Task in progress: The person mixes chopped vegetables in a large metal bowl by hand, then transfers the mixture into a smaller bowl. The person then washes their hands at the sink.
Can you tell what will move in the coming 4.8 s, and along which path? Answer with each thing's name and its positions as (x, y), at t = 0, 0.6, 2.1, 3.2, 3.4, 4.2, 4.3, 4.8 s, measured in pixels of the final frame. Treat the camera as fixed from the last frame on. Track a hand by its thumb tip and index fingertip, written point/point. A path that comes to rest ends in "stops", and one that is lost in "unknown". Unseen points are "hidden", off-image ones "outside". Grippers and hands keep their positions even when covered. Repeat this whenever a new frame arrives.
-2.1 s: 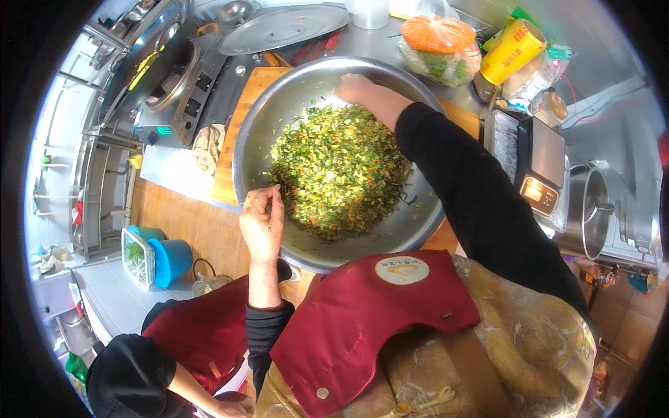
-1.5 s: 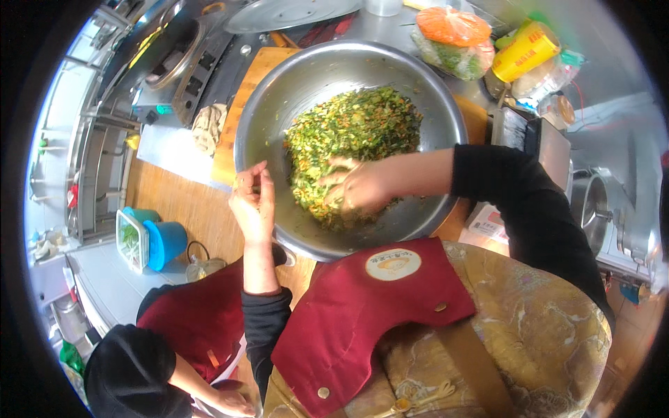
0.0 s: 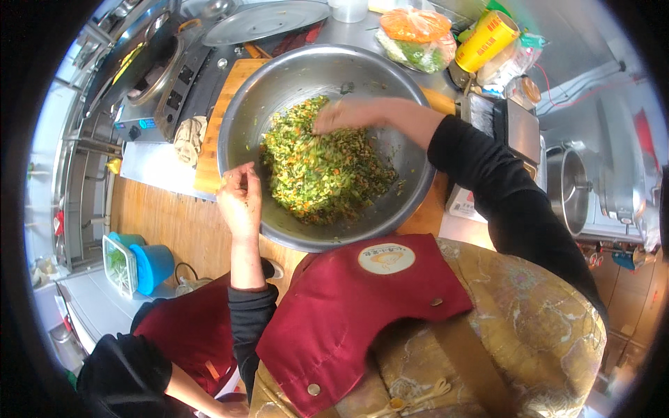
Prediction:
chopped vegetable mixture: (324, 163) (330, 175) (319, 175) (330, 182) (330, 182) (332, 181) (329, 183) (335, 180)
left hand: (250, 171)/(251, 167) (249, 171)/(249, 167) (244, 172)/(239, 160) (246, 169)/(243, 162) (246, 170)/(246, 163) (248, 173)/(249, 165) (247, 173)/(247, 165) (253, 174)/(253, 167)
right hand: (324, 130)/(319, 130) (299, 193)/(289, 192) (281, 104)/(291, 97) (323, 153)/(317, 138) (335, 149)/(336, 140) (331, 127)/(321, 124) (289, 137)/(281, 138) (383, 139)/(381, 139)

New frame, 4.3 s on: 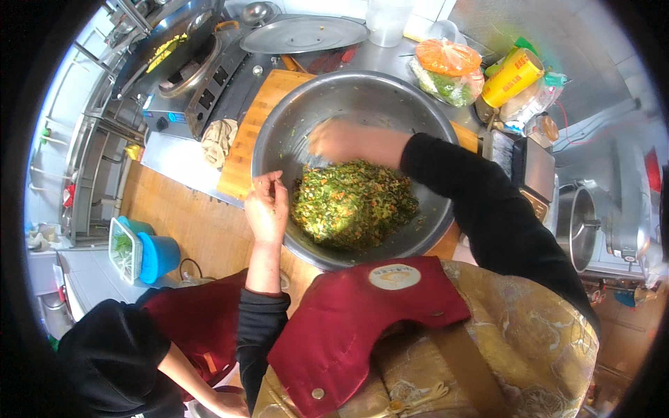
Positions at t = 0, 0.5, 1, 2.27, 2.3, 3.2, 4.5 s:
large steel mixing bowl: (354, 170) (357, 164) (378, 158) stops
chopped vegetable mixture: (352, 204) (356, 201) (380, 196) stops
left hand: (277, 184)/(278, 177) (282, 186)/(283, 179) (333, 164)/(333, 147) (367, 191)/(367, 160) (367, 200)/(367, 173) (171, 297)/(173, 291) (82, 201)/(84, 199)
right hand: (320, 154)/(311, 154) (406, 166)/(405, 166) (406, 161)/(400, 139) (484, 138)/(483, 123) (473, 145)/(471, 127) (226, 199)/(226, 200) (112, 147)/(112, 149)

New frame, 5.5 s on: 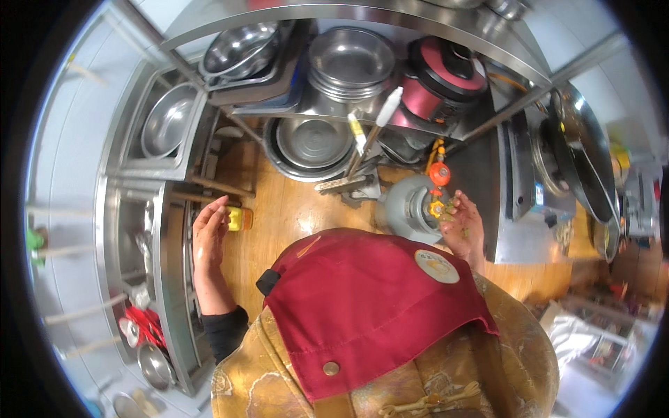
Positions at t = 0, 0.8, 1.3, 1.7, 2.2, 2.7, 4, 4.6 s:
small steel bowl: (239, 49) (239, 49) (239, 49) (239, 49) (239, 49) (244, 51) (269, 99) (482, 289)
left hand: (222, 209)/(225, 198) (319, 30)/(328, 25) (265, 83)/(273, 76) (247, 148)/(250, 141) (266, 111)/(271, 105) (236, 70)/(240, 76) (211, 175)/(213, 163) (450, 287)/(457, 276)
right hand: (465, 196)/(461, 197) (493, 251)/(489, 249) (498, 248)/(495, 249) (496, 217)/(493, 219) (496, 228)/(493, 231) (484, 256)/(481, 254) (445, 338)/(442, 335) (426, 387)/(425, 384)

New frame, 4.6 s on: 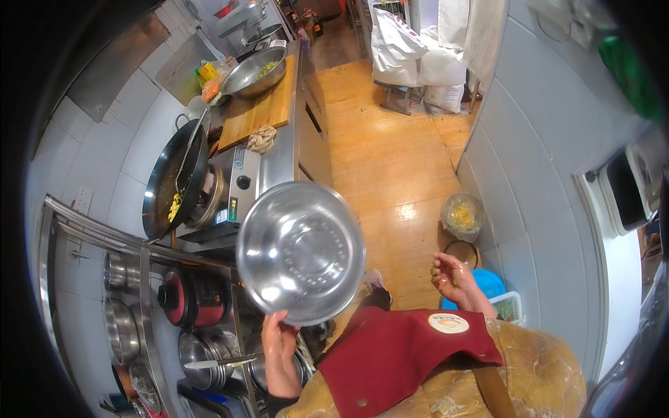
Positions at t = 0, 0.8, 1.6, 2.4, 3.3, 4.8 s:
small steel bowl: (301, 253) (272, 108) (243, 112) stops
chopped vegetable mixture: (268, 69) (268, 69) (268, 69) (269, 77) (257, 63) (270, 85)
left hand: (282, 313)/(279, 303) (270, 133)/(271, 135) (255, 126)/(261, 125) (256, 83)/(264, 84) (238, 69)/(243, 71) (252, 86)/(255, 91)
right hand: (440, 254)/(436, 256) (428, 146)/(428, 150) (292, 46)/(291, 48) (263, 72)/(270, 80) (245, 56)/(243, 62) (259, 78)/(265, 83)

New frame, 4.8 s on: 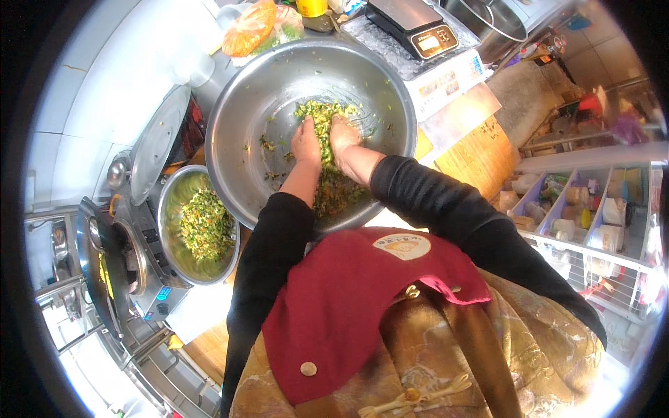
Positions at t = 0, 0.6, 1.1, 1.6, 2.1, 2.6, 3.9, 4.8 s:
chopped vegetable mixture: (328, 157) (313, 150) (297, 183) (297, 183) (327, 172) (317, 184) (317, 184) (321, 172)
left hand: (306, 117)/(311, 120) (268, 95)/(282, 89) (177, 229)/(175, 220) (285, 148)/(283, 129) (235, 140)/(230, 131) (191, 137)/(237, 110) (205, 119)/(261, 83) (219, 135)/(213, 129)
right hand: (337, 116)/(342, 124) (311, 85)/(292, 91) (185, 213)/(187, 209) (292, 112)/(283, 108) (316, 88)/(321, 84) (272, 130)/(267, 124) (273, 134)/(276, 140) (316, 89)/(315, 76)

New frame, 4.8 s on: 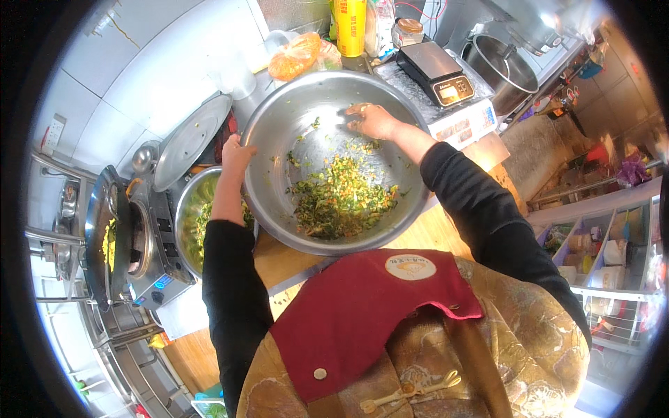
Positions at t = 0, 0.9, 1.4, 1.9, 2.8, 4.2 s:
large steel mixing bowl: (336, 162) (323, 144) (330, 139) (328, 136) (328, 136) (339, 132)
chopped vegetable mixture: (341, 196) (331, 190) (339, 179) (333, 179) (342, 189) (342, 185)
left hand: (254, 146)/(249, 139) (233, 146)/(234, 132) (236, 139)/(240, 123) (234, 143)/(234, 125) (237, 143)/(235, 127) (241, 144)/(239, 127)
right hand: (348, 121)/(347, 110) (253, 112)/(251, 117) (305, 97)/(302, 91) (342, 112)/(340, 114) (295, 163)/(295, 162) (373, 163)/(373, 157)

